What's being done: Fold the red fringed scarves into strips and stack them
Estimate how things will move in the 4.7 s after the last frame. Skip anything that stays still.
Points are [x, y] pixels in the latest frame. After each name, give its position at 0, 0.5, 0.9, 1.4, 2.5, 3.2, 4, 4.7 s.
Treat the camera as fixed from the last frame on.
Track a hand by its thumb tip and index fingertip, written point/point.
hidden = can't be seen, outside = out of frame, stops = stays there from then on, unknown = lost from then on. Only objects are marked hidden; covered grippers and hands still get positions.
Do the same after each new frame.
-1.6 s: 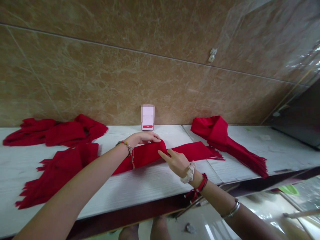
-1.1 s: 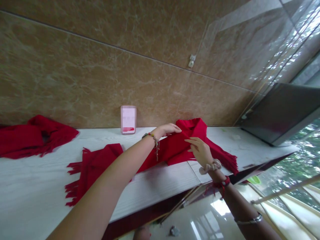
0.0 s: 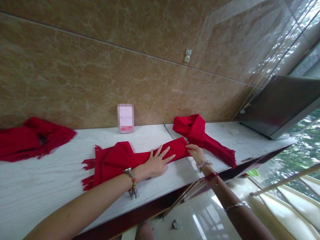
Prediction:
red fringed scarf: [143, 159] [142, 160] [140, 160] [144, 161] [113, 172] [113, 172] [104, 178] [102, 180]
left hand: [165, 167]/[174, 156] [169, 169]/[175, 160] [170, 171]/[175, 161] [111, 160]/[112, 144] outside outside outside outside/[4, 224]
right hand: [187, 147]/[184, 146] [178, 147]/[174, 142] [175, 146]/[171, 139] [154, 151]/[150, 142] [147, 159]/[143, 152] [146, 159]/[144, 150] [132, 172]/[121, 173] [131, 175]/[119, 176]

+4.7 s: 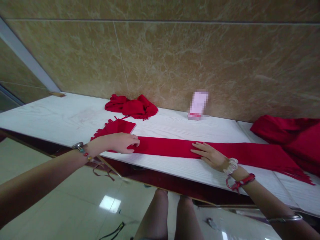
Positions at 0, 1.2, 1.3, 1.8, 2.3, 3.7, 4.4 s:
red fringed scarf: [180, 149] [184, 148] [193, 149] [193, 151] [184, 149] [224, 155] [209, 146]
left hand: [139, 148]/[140, 147] [171, 150]/[179, 146] [184, 150]/[193, 145] [193, 149]/[198, 144] [193, 144]/[193, 143] [292, 149]/[283, 136] [233, 160]/[258, 159]
right hand: [200, 156]/[189, 151] [245, 149]/[240, 139] [236, 149]/[231, 139] [238, 153]/[232, 145] [200, 154]/[198, 154] [303, 158]/[289, 155] [296, 164]/[292, 163]

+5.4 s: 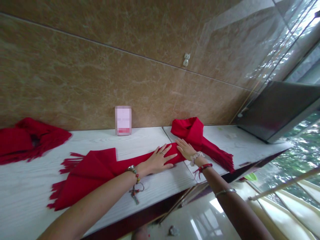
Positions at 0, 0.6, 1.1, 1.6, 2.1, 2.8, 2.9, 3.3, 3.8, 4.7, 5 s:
red fringed scarf: [134, 163] [141, 163] [135, 167] [136, 167] [138, 166] [127, 170] [125, 170] [119, 172] [111, 175] [110, 177] [106, 178]
left hand: [173, 167]/[177, 156] [152, 175]/[160, 161] [96, 180]/[101, 157] [81, 163]/[85, 146] [48, 194]/[60, 166] [10, 206]/[31, 181] outside/[1, 190] [4, 187]/[33, 164] outside outside outside/[7, 214]
right hand: [177, 148]/[174, 142] [171, 147]/[168, 140] [143, 158]/[140, 147] [134, 166]/[131, 157] [135, 166]/[132, 157] [135, 166]/[132, 158] [135, 167]/[133, 158] [124, 173]/[120, 163] [125, 173]/[113, 176] [119, 184]/[109, 184] [95, 191]/[84, 186]

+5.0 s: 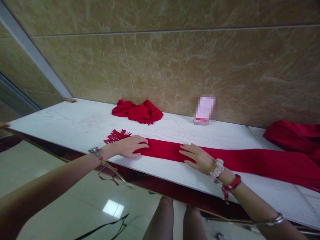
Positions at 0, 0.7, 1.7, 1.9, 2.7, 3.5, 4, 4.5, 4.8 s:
red fringed scarf: [195, 155] [200, 155] [191, 154] [189, 153] [207, 156] [194, 154] [189, 153] stops
left hand: [141, 153]/[149, 148] [119, 149]/[129, 149] [150, 150]/[157, 145] [177, 151]/[182, 142] [193, 157]/[200, 150] [180, 160]/[189, 155] [191, 150]/[192, 147] [196, 146]/[194, 148] [199, 148]/[196, 147]
right hand: [186, 160]/[179, 153] [177, 157]/[166, 156] [214, 157]/[209, 147] [197, 154]/[196, 143] [267, 158]/[262, 146] [201, 163]/[198, 151] [197, 159]/[192, 157] [198, 159]/[194, 155] [199, 155]/[199, 158]

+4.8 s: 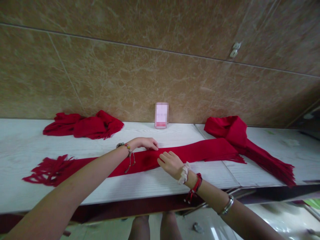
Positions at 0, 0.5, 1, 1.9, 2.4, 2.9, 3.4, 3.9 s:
red fringed scarf: [151, 159] [163, 146] [207, 150] [201, 150] [185, 150] [152, 151] [159, 150] [158, 150]
left hand: [158, 152]/[156, 153] [172, 136]/[172, 135] [227, 139]/[220, 132] [210, 164]/[214, 147] [186, 160]/[194, 150] [117, 168]/[125, 159] [104, 167]/[109, 167] [120, 152]/[122, 151]
right hand: [159, 160]/[159, 163] [176, 147]/[171, 145] [244, 142]/[232, 140] [229, 144]/[225, 139] [203, 145]/[200, 139] [182, 142]/[180, 136] [136, 164]/[132, 156] [144, 166]/[138, 161]

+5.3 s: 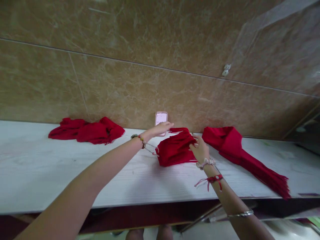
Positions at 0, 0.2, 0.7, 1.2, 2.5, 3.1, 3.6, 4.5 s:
red fringed scarf: [176, 149] [179, 152] [179, 152] [177, 154] [147, 152] [147, 150] [153, 156] [151, 156]
left hand: [173, 125]/[173, 129] [173, 152]/[169, 139] [166, 164]/[167, 151] [175, 163]/[173, 145] [136, 157]/[145, 141] [126, 148]/[133, 137] [133, 163]/[136, 148] [116, 152]/[124, 144]
right hand: [190, 145]/[189, 137] [192, 149]/[192, 145] [195, 147]/[196, 144] [179, 149]/[174, 145] [156, 171]/[154, 164] [183, 172]/[180, 166] [173, 160]/[171, 155] [167, 161]/[166, 153]

